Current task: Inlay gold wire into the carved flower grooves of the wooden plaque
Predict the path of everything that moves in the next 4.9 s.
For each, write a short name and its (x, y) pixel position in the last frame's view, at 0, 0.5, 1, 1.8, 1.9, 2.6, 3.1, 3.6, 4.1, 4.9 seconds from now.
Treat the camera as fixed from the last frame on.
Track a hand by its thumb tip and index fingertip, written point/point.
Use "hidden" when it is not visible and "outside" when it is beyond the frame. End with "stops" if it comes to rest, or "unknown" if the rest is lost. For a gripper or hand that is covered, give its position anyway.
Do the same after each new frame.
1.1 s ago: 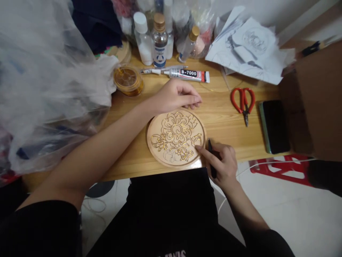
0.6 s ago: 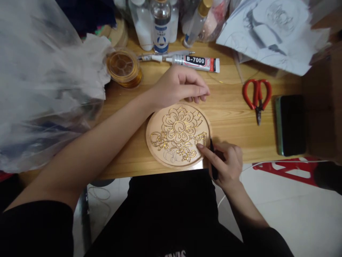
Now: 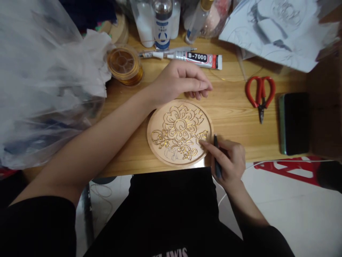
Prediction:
black tweezers: (217, 157) (227, 157) (286, 134) (249, 93) (255, 94) (246, 99) (263, 95) (273, 96) (229, 99) hidden
B-7000 glue tube: (199, 58) (199, 58) (199, 58) (199, 58) (207, 57) (229, 79) (254, 75) (266, 75) (221, 91) hidden
small white glue cap: (158, 55) (158, 55) (158, 55) hidden hidden hidden (178, 61) (180, 65) (184, 69) hidden
left hand: (208, 85)/(211, 90) (213, 95)/(206, 91) (210, 86)/(201, 90) (193, 68)/(192, 48) (198, 70)/(196, 52) (225, 63)/(219, 61) (186, 63)/(181, 60) unknown
right hand: (212, 151)/(205, 142) (218, 149)/(216, 140) (257, 117)/(264, 105) (238, 81)/(241, 68) (251, 79)/(248, 67) (243, 85)/(241, 75) (263, 78)/(260, 72) (269, 79)/(265, 73) (224, 92)/(223, 89) unknown

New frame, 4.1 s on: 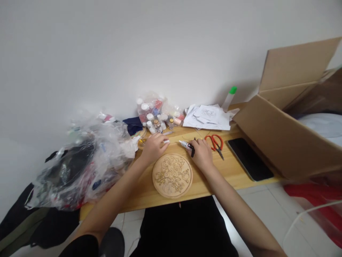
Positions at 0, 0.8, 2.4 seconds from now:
black tweezers: (192, 149) (183, 169) (176, 131)
B-7000 glue tube: (187, 146) (172, 149) (172, 149)
small white glue cap: (166, 141) (146, 162) (119, 120)
left hand: (167, 142)/(167, 141) (155, 160)/(159, 161) (154, 129)/(152, 131)
right hand: (188, 147)/(188, 145) (169, 161)/(164, 159) (165, 130)/(154, 123)

